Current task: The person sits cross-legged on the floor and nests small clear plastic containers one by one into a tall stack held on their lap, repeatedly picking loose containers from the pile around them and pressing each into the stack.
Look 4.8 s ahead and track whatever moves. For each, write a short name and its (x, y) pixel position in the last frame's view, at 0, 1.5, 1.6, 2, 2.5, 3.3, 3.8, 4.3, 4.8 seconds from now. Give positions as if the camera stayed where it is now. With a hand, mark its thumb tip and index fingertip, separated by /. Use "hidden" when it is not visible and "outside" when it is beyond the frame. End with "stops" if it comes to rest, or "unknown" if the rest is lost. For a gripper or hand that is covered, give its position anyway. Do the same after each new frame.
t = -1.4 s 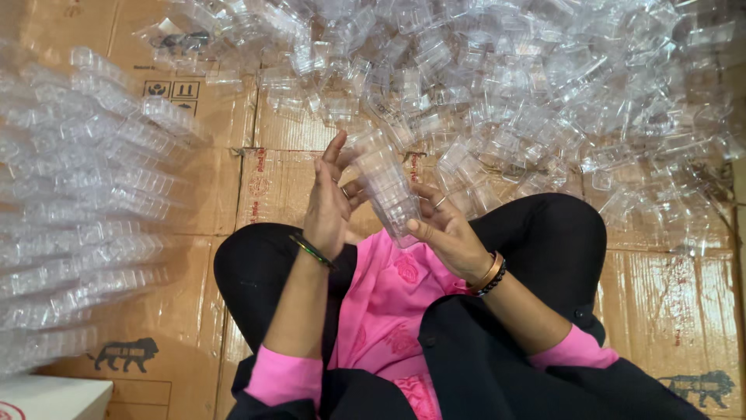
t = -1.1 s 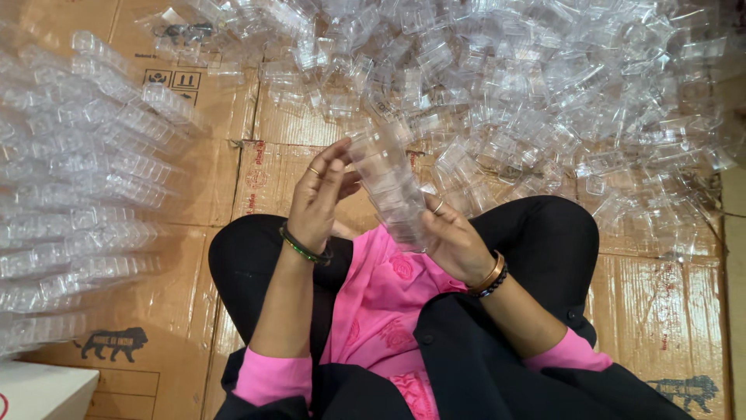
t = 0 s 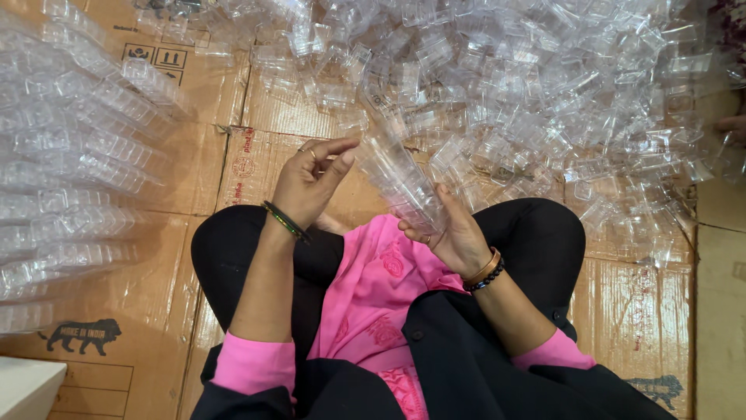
stack of clear plastic containers: (402, 184) (128, 257) (129, 278) (110, 285) (101, 273) stops
stack of clear plastic containers: hidden hidden hidden hidden (250, 131) (282, 142) (285, 137) (280, 115) (316, 132)
left hand: (351, 160)/(354, 145) (175, 233)/(161, 227) (163, 253)/(147, 257) (153, 254)/(100, 303) (288, 141)/(263, 125) (286, 132)/(287, 131) (307, 128)/(287, 111) (271, 117)/(286, 109) (284, 120)/(325, 107)
right hand: (443, 190)/(416, 187) (274, 192)/(274, 175) (305, 207)/(310, 186) (349, 135)/(342, 129) (324, 132)/(324, 115) (296, 89)/(296, 75) (302, 114)/(302, 119) (304, 76)/(317, 96) (354, 175)/(352, 150)

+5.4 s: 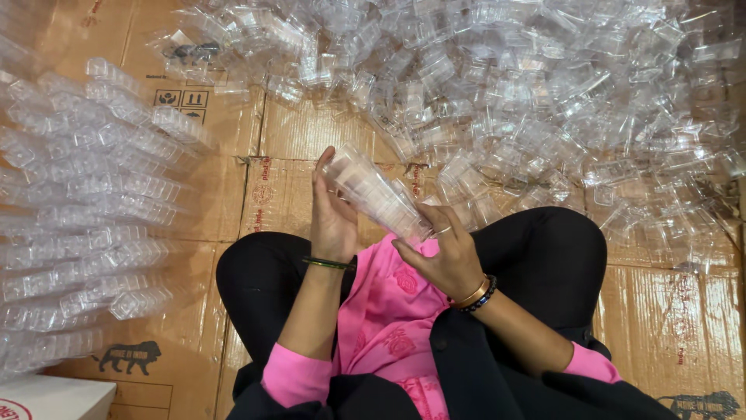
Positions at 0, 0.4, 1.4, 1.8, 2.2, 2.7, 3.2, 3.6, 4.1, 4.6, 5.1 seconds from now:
stack of clear plastic containers: (375, 196) (374, 215) (336, 221) (341, 223) (268, 245) (119, 242) (161, 253) stops
stack of clear plastic containers: hidden hidden hidden hidden hidden hidden hidden (424, 213) (396, 259) (393, 221) (386, 237)
left hand: (314, 179)/(330, 153) (306, 187)/(326, 172) (300, 208)/(308, 178) (291, 211)/(306, 182) (242, 238)/(260, 216) (218, 249)/(198, 254) (345, 198)/(347, 185) (426, 222)/(425, 183) (402, 272)/(392, 230) (395, 244)/(376, 210) (372, 203)/(379, 199)
right hand: (398, 244)/(420, 203) (410, 248)/(421, 223) (375, 274)/(384, 229) (377, 267)/(394, 229) (363, 293)/(370, 250) (392, 149)/(400, 129) (411, 139)/(432, 128) (497, 182)/(497, 189) (419, 249)/(409, 258) (406, 199)/(407, 192) (447, 163)/(461, 148)

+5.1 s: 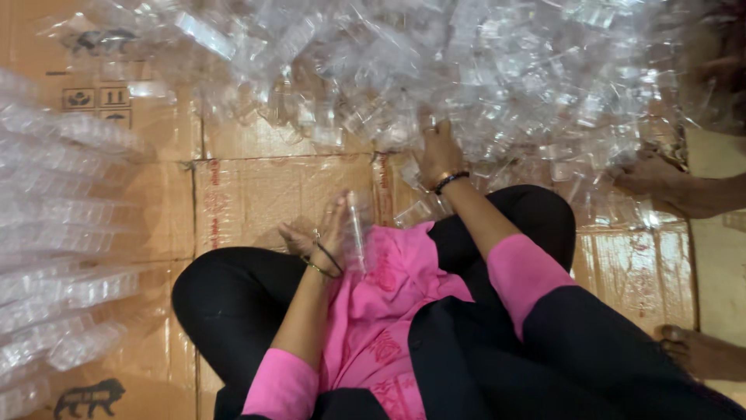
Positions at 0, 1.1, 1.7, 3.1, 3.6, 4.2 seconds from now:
stack of clear plastic containers: (358, 233) (359, 224) (356, 246) (218, 321) (114, 407) (43, 387)
left hand: (339, 200)/(346, 193) (322, 203)/(343, 179) (296, 213)/(324, 190) (212, 283)/(241, 257) (111, 383)/(120, 360) (122, 372)/(146, 354)
right hand: (414, 148)/(427, 131) (380, 259)/(379, 219) (370, 277)/(387, 235) (372, 272)/(367, 258) (208, 303)/(203, 291) (178, 320)/(174, 310)

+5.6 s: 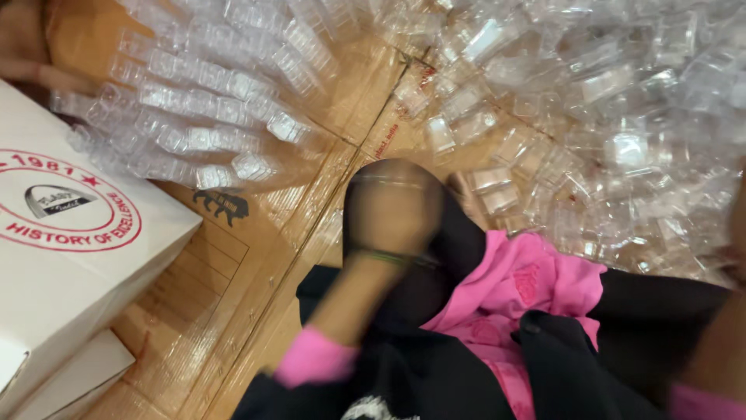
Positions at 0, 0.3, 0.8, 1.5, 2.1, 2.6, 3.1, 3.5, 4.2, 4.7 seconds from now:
stack of clear plastic containers: hidden hidden (528, 260) (499, 289) (461, 300) (447, 319) (440, 258) (523, 265) (543, 238) (540, 232)
left hand: (423, 208)/(417, 166) (333, 205)/(323, 185) (533, 273)/(509, 223) (499, 303)/(508, 258) (478, 311)/(465, 262) (452, 333)/(442, 286) (440, 284)/(442, 228) (521, 295)/(548, 246) (525, 252)/(542, 210) (508, 226)/(501, 202)
right hand: (704, 174)/(714, 180) (601, 199)/(610, 197) (571, 274)/(532, 276) (715, 390)/(732, 387) outside outside (510, 214)/(512, 197) (540, 256)/(535, 252) (588, 219)/(587, 215) (567, 269)/(613, 216)

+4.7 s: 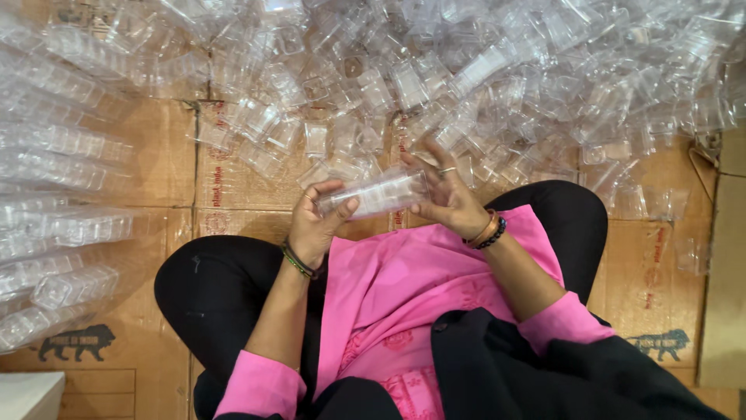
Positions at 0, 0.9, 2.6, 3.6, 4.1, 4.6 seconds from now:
stack of clear plastic containers: (375, 194) (378, 194) (72, 380) (71, 326) stops
left hand: (353, 203)/(341, 186) (354, 225)/(334, 185) (129, 321)/(111, 327) (279, 159)/(283, 143) (348, 194)/(337, 167) (343, 191)/(322, 165)
right hand: (416, 212)/(422, 149) (419, 220)/(422, 167) (311, 203)/(303, 174) (421, 157)/(416, 153) (360, 190)/(358, 180) (381, 162)/(385, 158)

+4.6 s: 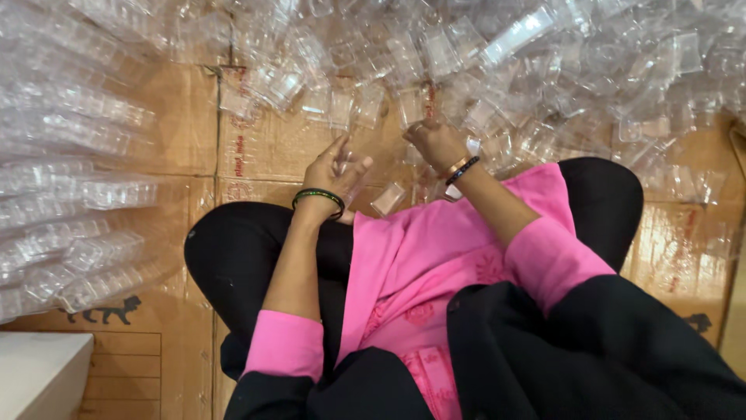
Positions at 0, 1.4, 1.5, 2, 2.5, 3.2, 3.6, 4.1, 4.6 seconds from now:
stack of clear plastic containers: (345, 169) (345, 164) (342, 168) (375, 178) (371, 172) (392, 186) (377, 204) (378, 219) (413, 272)
left hand: (367, 164)/(345, 137) (310, 130)/(332, 108) (307, 135)/(333, 120) (351, 151)/(358, 127) (317, 147)/(327, 113) (331, 171)/(335, 139) (324, 171)/(357, 143) (342, 166)/(381, 144) (382, 248)/(416, 253)
right hand: (405, 136)/(409, 132) (362, 120)/(359, 99) (372, 89)/(367, 79) (415, 126)/(395, 129) (394, 229)/(394, 189) (411, 234)/(431, 191) (404, 260)/(402, 226) (431, 223)/(435, 184) (425, 230)/(427, 226)

